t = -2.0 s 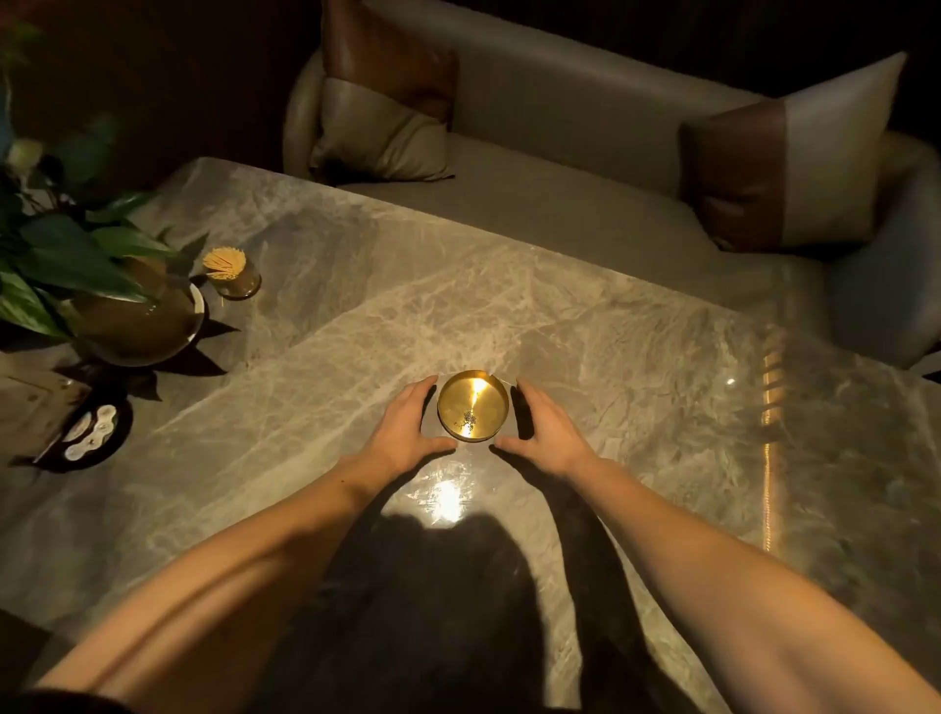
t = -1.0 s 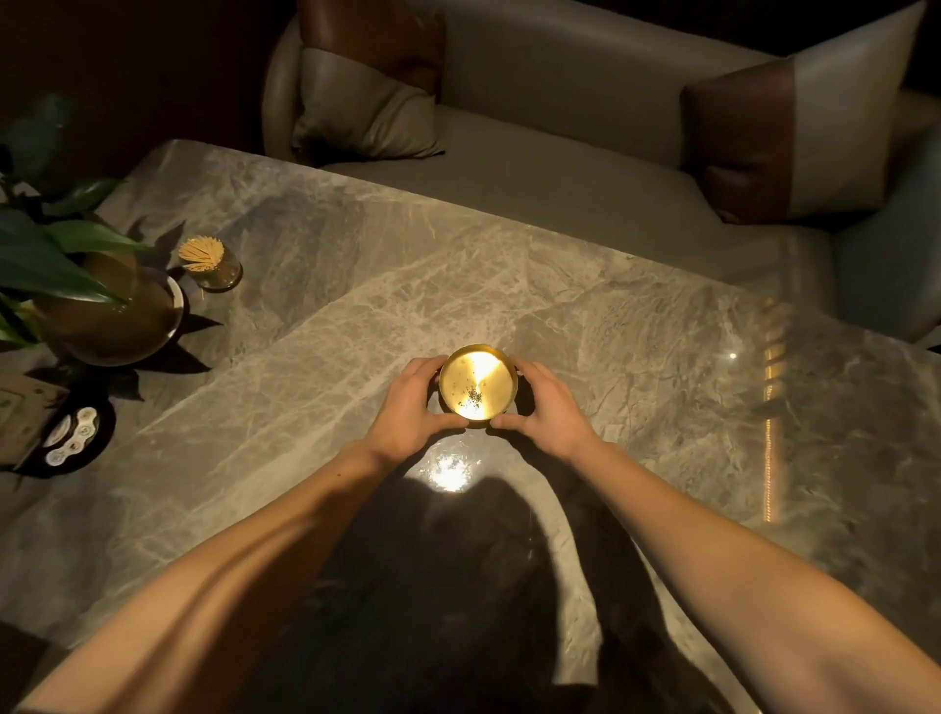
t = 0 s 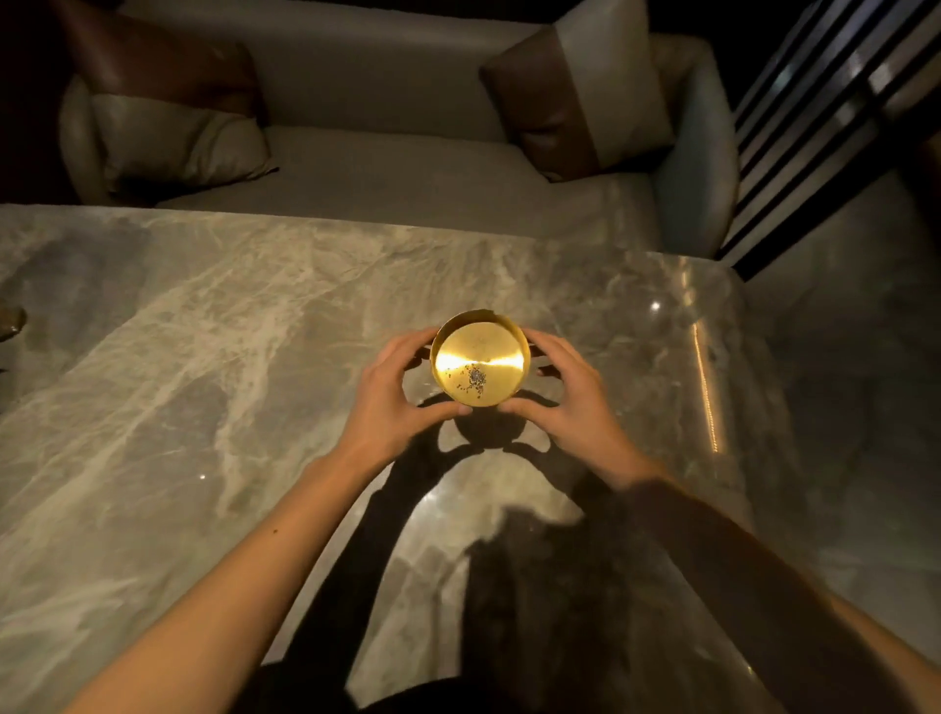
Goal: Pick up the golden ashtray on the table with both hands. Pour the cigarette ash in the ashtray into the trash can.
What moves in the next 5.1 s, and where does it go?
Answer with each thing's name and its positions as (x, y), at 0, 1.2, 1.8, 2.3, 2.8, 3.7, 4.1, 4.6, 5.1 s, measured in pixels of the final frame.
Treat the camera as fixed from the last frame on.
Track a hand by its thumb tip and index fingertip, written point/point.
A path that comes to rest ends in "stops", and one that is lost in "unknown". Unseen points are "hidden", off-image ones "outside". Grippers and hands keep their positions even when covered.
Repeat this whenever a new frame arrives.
golden round ashtray: (481, 358) (742, 392) (906, 431) (920, 459) (897, 485) (746, 497) (719, 499) (711, 498) (703, 486)
left hand: (470, 411)/(443, 332) (738, 447)/(713, 358) (926, 486)/(861, 404) (928, 505)/(886, 432) (909, 517)/(853, 463) (759, 516)/(731, 498) (725, 513)/(703, 500) (713, 495)/(698, 497) (706, 477)/(689, 487)
right hand: (498, 406)/(517, 333) (749, 446)/(780, 372) (925, 478)/(928, 407) outside (935, 516)/(905, 470) (764, 511)/(748, 491) (736, 509)/(726, 496) (727, 494)/(716, 496) (719, 489)/(714, 492)

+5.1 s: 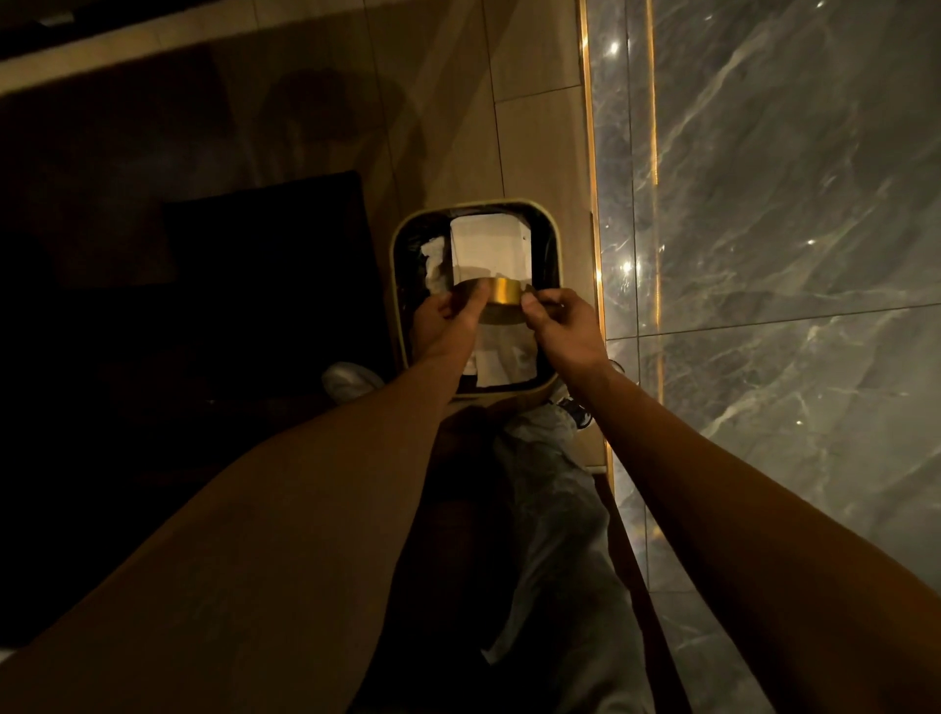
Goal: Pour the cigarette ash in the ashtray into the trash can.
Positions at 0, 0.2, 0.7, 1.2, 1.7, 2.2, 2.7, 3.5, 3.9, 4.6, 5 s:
left hand: (486, 279)/(473, 297) (476, 282)/(459, 294) (498, 319)/(461, 262) (487, 354)/(478, 254) (493, 350)/(494, 253) (496, 352)/(480, 255) (504, 355)/(483, 265) (515, 348)/(478, 264) stops
right hand: (526, 297)/(530, 297) (528, 295)/(534, 295) (534, 306)/(521, 278) (536, 304)/(512, 299) (538, 301)/(522, 301) (518, 312)/(518, 256) (500, 329)/(493, 277) (498, 314)/(492, 262) (502, 303)/(499, 251) (508, 315)/(510, 261) (500, 312)/(503, 258)

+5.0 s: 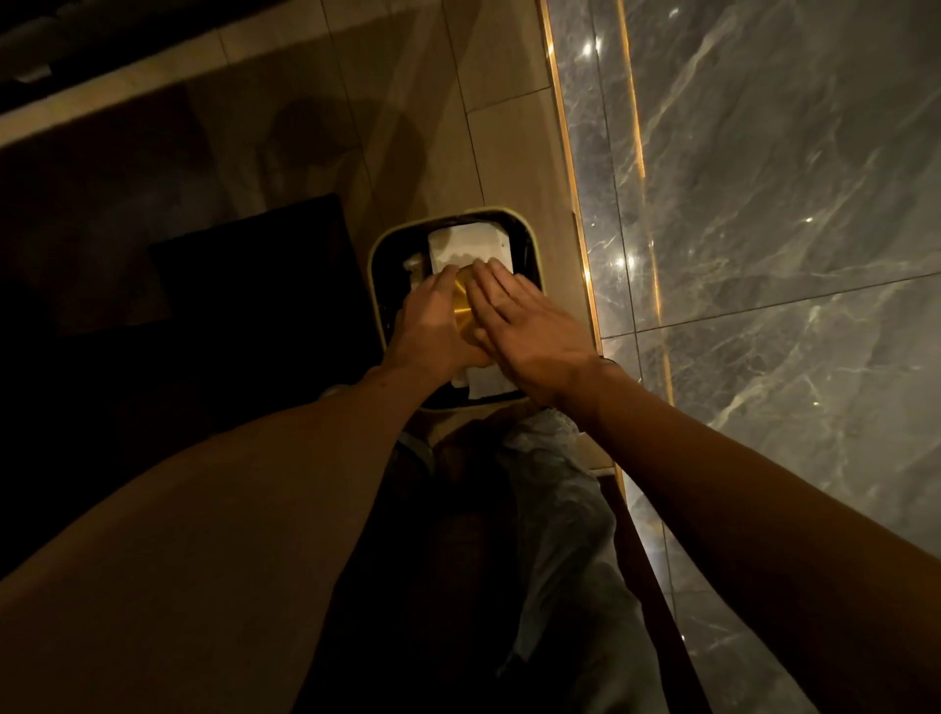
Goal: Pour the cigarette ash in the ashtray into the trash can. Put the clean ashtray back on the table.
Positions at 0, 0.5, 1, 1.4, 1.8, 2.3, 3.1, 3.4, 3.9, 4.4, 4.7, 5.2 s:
golden round ashtray: (466, 306) (471, 305) (481, 338) (513, 367) (540, 385) hidden hidden hidden hidden hidden hidden outside
left hand: (502, 352)/(461, 269) (506, 347)/(467, 291) (486, 308)/(489, 329) (476, 319)/(472, 303) (561, 440)/(493, 318) unknown
right hand: (480, 322)/(479, 267) (505, 306)/(497, 275) (522, 312)/(514, 320) (564, 335)/(549, 338) (640, 359)/(611, 329) unknown

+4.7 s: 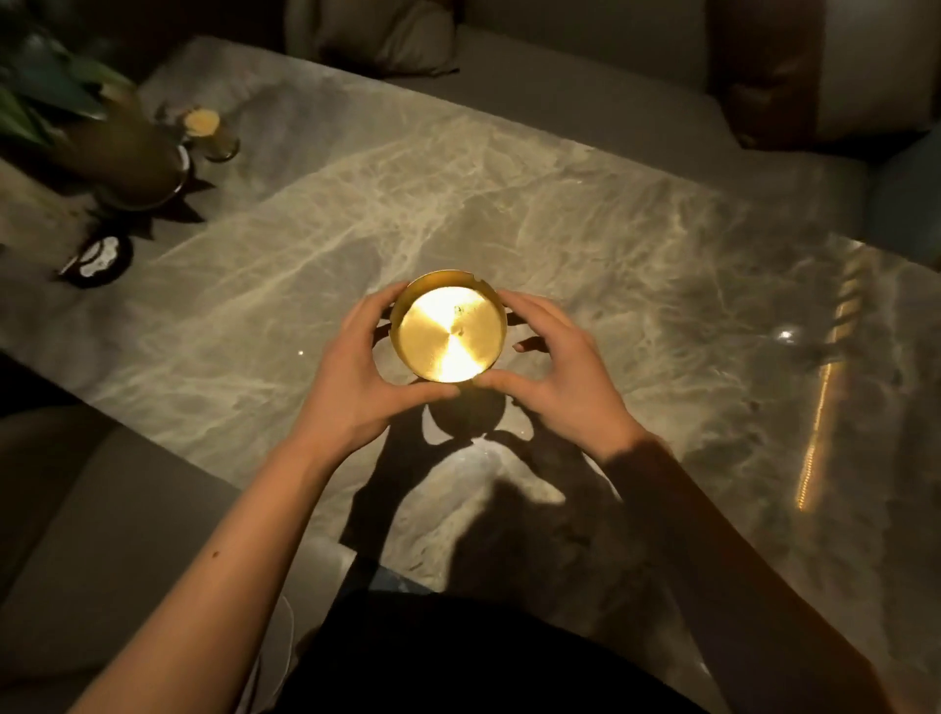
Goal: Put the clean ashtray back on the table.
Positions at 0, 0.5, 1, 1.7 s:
golden round ashtray: (448, 327) (231, 290) (69, 319) (48, 313)
left hand: (462, 393)/(414, 286) (221, 335)/(199, 264) (83, 355)/(48, 305) (66, 341)/(28, 310)
right hand: (477, 379)/(493, 294) (248, 329)/(262, 263) (88, 346)/(109, 292) (70, 331)/(76, 286)

